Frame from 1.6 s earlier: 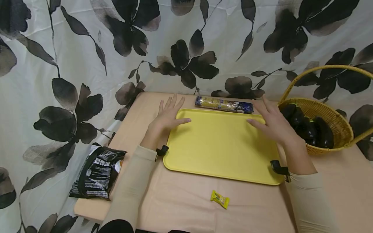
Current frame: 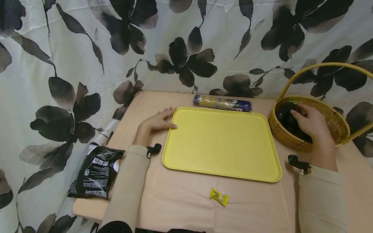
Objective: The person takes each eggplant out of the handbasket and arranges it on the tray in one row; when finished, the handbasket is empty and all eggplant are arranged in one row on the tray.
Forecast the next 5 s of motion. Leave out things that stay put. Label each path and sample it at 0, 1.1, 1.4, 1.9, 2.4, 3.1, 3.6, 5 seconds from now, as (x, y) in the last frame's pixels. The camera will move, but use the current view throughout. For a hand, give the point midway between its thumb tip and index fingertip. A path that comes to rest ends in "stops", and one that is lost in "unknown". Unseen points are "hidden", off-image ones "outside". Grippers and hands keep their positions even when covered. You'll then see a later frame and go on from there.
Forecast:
dark purple eggplant: (293, 115) (294, 113) (296, 111) (298, 104) (272, 109) (219, 120) (207, 126) (187, 130)
right hand: (297, 105) (294, 108) (292, 109) (293, 102) (271, 107) (216, 119) (203, 126) (180, 128)

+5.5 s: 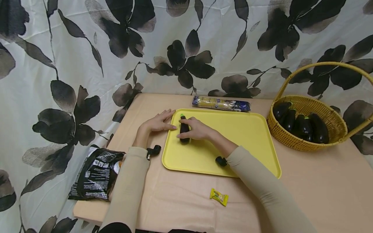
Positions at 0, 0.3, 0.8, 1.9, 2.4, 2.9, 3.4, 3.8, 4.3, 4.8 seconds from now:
right hand: (177, 128) (177, 127) (182, 121) (236, 101) (261, 93) (275, 94) (282, 100) (280, 104) stops

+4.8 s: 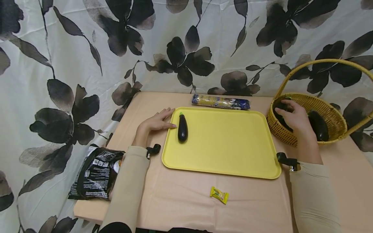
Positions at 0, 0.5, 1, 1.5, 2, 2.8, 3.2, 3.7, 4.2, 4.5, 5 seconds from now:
dark purple eggplant: (281, 107) (282, 105) (288, 97) (279, 95) (254, 99) (218, 115) (207, 125) (200, 128) (196, 129) stops
right hand: (281, 102) (281, 101) (285, 96) (277, 95) (254, 98) (216, 117) (204, 126) (197, 128) (193, 129) (191, 129) (190, 129)

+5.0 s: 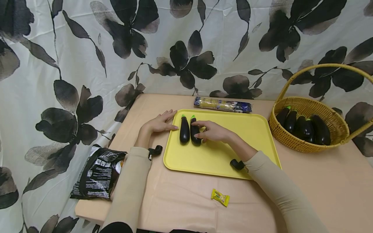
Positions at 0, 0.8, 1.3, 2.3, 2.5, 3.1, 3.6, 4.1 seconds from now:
right hand: (192, 130) (200, 119) (223, 107) (264, 96) (272, 96) (291, 99) (297, 108) (297, 120)

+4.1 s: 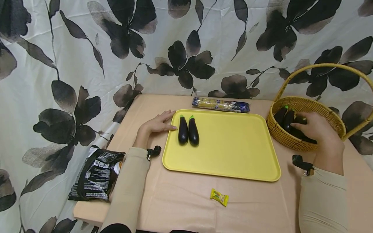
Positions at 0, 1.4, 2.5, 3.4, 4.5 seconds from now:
dark purple eggplant: (298, 125) (297, 125) (292, 119) (288, 112) (248, 103)
right hand: (295, 119) (299, 119) (289, 113) (281, 110) (245, 104)

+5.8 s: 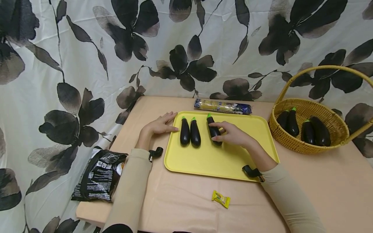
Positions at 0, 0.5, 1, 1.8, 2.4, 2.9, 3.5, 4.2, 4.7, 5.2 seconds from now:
dark purple eggplant: (214, 130) (211, 133) (210, 133) (206, 133) stops
right hand: (210, 131) (207, 133) (206, 133) (203, 134) (201, 134) (207, 125) (241, 105) (273, 98) (290, 100) (305, 108)

